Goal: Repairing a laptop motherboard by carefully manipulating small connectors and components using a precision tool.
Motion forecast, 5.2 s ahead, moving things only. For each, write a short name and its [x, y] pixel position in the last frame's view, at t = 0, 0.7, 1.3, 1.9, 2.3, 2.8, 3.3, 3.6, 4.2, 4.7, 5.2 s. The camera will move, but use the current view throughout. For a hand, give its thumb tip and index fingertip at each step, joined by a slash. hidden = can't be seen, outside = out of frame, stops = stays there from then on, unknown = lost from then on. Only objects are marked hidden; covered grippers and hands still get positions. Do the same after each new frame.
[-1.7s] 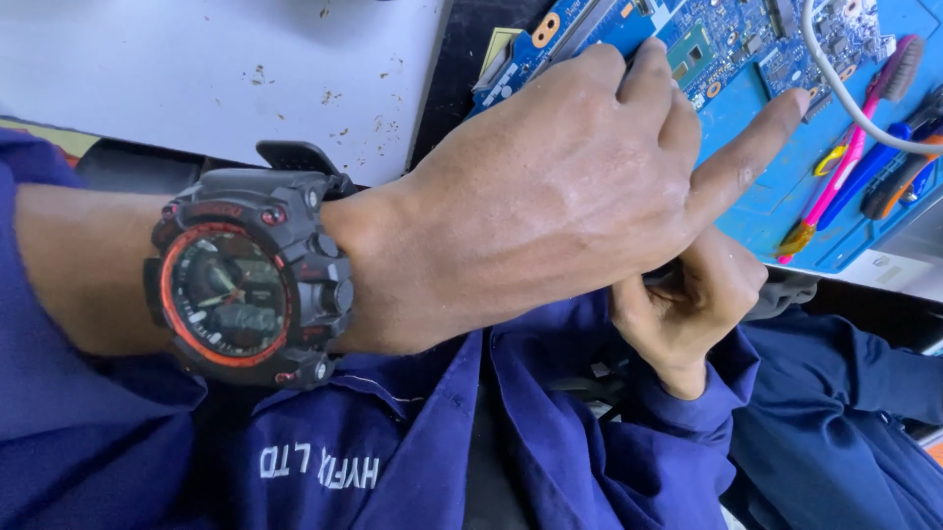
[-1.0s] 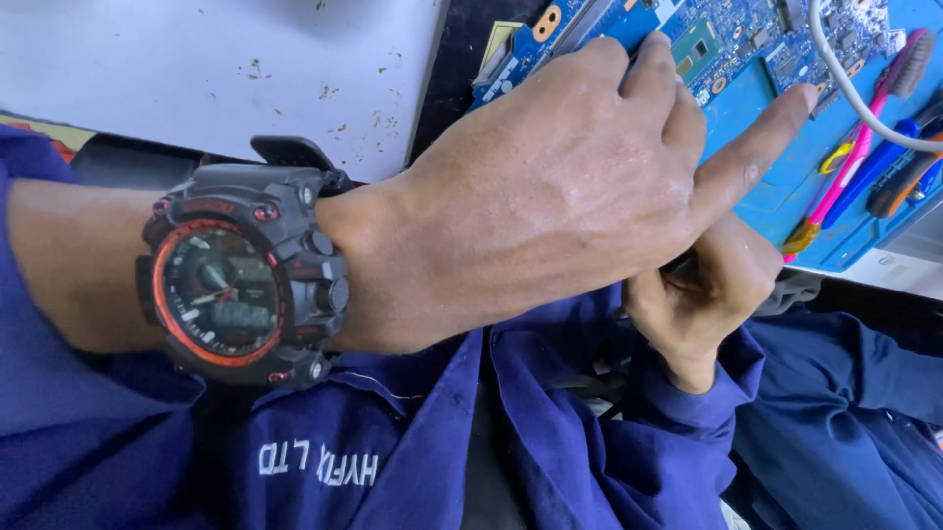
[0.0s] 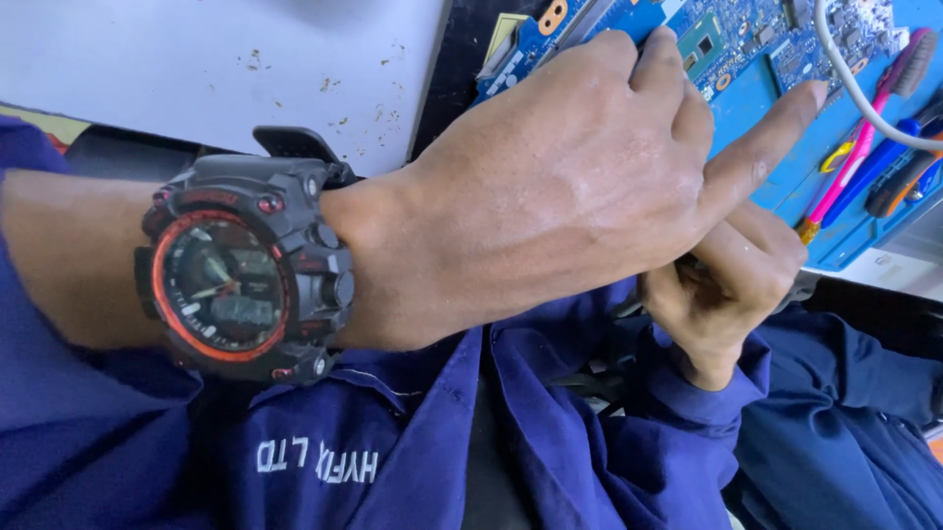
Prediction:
blue laptop motherboard: [707, 21] [713, 14] [707, 22] [696, 13] [690, 17] [712, 18] [792, 10] [841, 15] [840, 24] [848, 34] [812, 26]
metal tweezers: hidden hidden hidden hidden hidden hidden [742, 297] [763, 336] [761, 314] [763, 324] [760, 323]
left hand: [672, 162]/[819, 91] [658, 123]/[844, 98] [661, 122]/[840, 88] [656, 135]/[830, 101] [663, 139]/[831, 102] [686, 125]/[858, 82] [650, 223]/[680, 165] [654, 235]/[695, 214] [688, 228]/[713, 219] [697, 261]/[707, 217] [665, 246]/[688, 214]
right hand: [663, 210]/[676, 261] [702, 195]/[688, 199] [691, 190]/[686, 219] [685, 175]/[682, 224] [680, 186]/[680, 223] [672, 207]/[697, 254] [757, 294]/[763, 300] [781, 342]/[770, 332] [760, 327]/[772, 298] [769, 338]/[768, 311] [760, 334]/[768, 314]

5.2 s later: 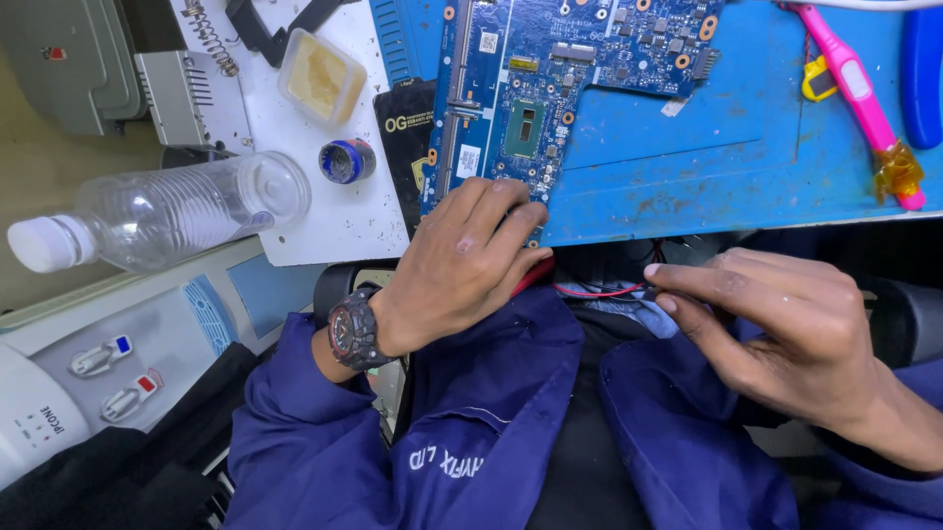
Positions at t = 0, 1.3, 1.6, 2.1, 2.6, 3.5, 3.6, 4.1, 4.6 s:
blue laptop motherboard: [526, 81] [519, 77] [524, 79] [517, 77] [524, 76] [492, 90] [482, 99] [470, 101] [450, 108]
metal tweezers: [648, 286] hidden hidden [556, 222] [555, 218] [574, 250] [582, 231] [554, 272] [567, 234]
left hand: [547, 244]/[536, 217] [526, 250]/[508, 211] [514, 214]/[508, 219] [508, 217]/[499, 233] [514, 217]/[506, 229] [497, 244]/[494, 242] [476, 225]/[476, 222] [469, 209]/[472, 211] [459, 192]/[464, 184]
right hand: [659, 297]/[650, 274] [636, 305]/[619, 287] [622, 265]/[624, 255] [590, 220]/[577, 209] [579, 210]/[579, 207] [588, 251]/[574, 245] [605, 231]/[586, 231] [543, 247]/[524, 231] [528, 226]/[538, 243]

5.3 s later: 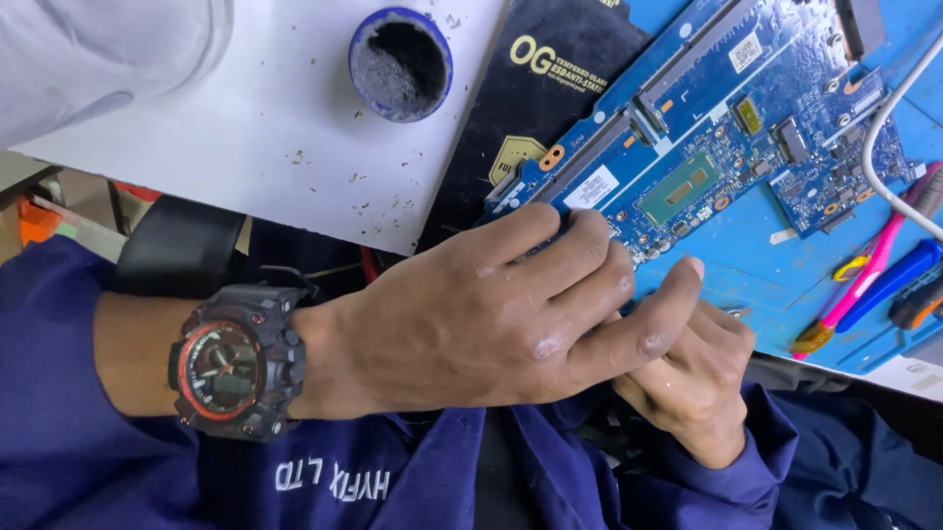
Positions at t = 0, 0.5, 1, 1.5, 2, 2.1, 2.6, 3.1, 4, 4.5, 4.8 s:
blue laptop motherboard: [722, 144] [717, 126] [710, 119] [707, 124] [707, 125] [708, 124] [713, 122] [710, 117] [717, 119] [722, 121] [727, 122]
metal tweezers: [732, 312] [725, 309] [723, 306] hidden hidden hidden hidden hidden [725, 306] [619, 331] [623, 330]
left hand: [632, 284]/[694, 270] [635, 293]/[694, 261] [629, 284]/[698, 258] [633, 288]/[714, 270] [631, 292]/[715, 277] [628, 293]/[715, 276] [628, 294]/[714, 272] [621, 288]/[710, 271] [623, 302]/[700, 272] [623, 296]/[703, 280] [623, 296]/[700, 284]
right hand: [613, 322]/[626, 335] [610, 317]/[629, 326] [611, 321]/[618, 310] [612, 321]/[611, 305] [613, 318]/[601, 298] [616, 314]/[603, 294] [616, 313]/[606, 293] [621, 317]/[605, 293] [619, 317]/[644, 321] [606, 313]/[620, 288] [606, 311]/[622, 293]

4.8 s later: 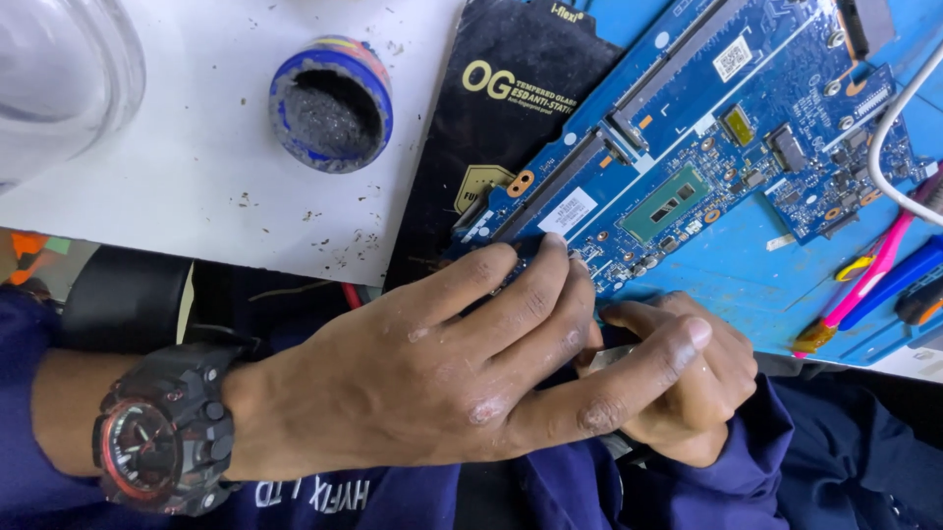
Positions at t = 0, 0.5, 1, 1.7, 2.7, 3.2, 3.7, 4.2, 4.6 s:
blue laptop motherboard: [710, 150] [718, 160] [721, 164] [721, 168] [774, 159] [805, 149] [802, 145] [800, 144] [822, 174]
metal tweezers: [609, 356] [612, 354] [614, 353] [611, 356] [706, 338] [757, 329] [757, 325] [753, 326] [714, 424]
left hand: [603, 335]/[681, 339] [610, 328]/[692, 336] [614, 335]/[698, 338] [611, 334]/[697, 338] [621, 347]/[699, 335] [619, 333]/[702, 330] [619, 334]/[702, 330] [620, 347]/[696, 335] [617, 344]/[660, 317]
right hand: [590, 339]/[608, 314] [589, 327]/[608, 306] [590, 322]/[608, 312] [589, 330]/[610, 313] [618, 347]/[643, 346] [610, 332]/[620, 340] [600, 322]/[618, 341] [600, 317]/[623, 345] [708, 397]/[703, 350]

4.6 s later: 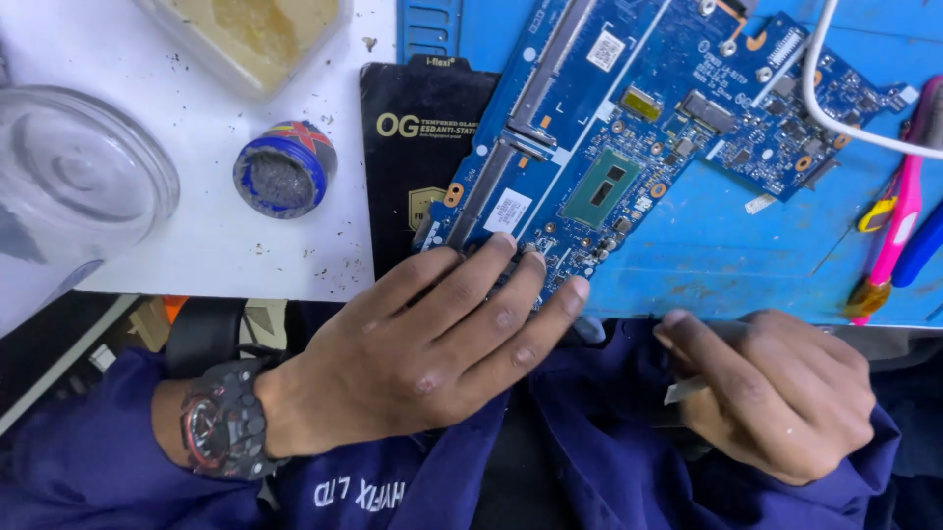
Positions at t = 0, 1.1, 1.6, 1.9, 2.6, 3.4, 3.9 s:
blue laptop motherboard: [631, 127] [679, 179] [656, 159] [659, 158] [671, 168] [808, 225] [808, 225]
metal tweezers: [685, 389] [691, 386] [670, 365] [670, 356] [664, 349] [739, 320] [782, 303]
left hand: [553, 315]/[577, 284] [634, 373]/[590, 355] [596, 357]/[573, 344] [594, 355]/[568, 341] [596, 365]/[571, 354] [907, 475]/outside outside
right hand: [673, 361]/[670, 315] [716, 353]/[701, 339] [702, 344]/[698, 347] [701, 336]/[698, 348] [692, 332]/[694, 346] [657, 301]/[652, 298] [675, 327]/[646, 314]

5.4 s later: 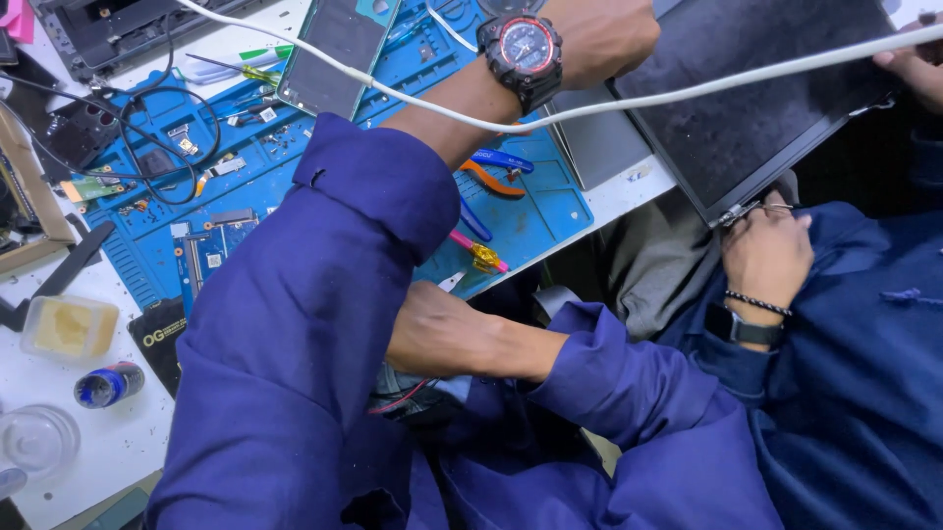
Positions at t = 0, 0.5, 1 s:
right hand: [513, 311]/[511, 315] [415, 324]/[416, 330] [403, 339]/[409, 345]

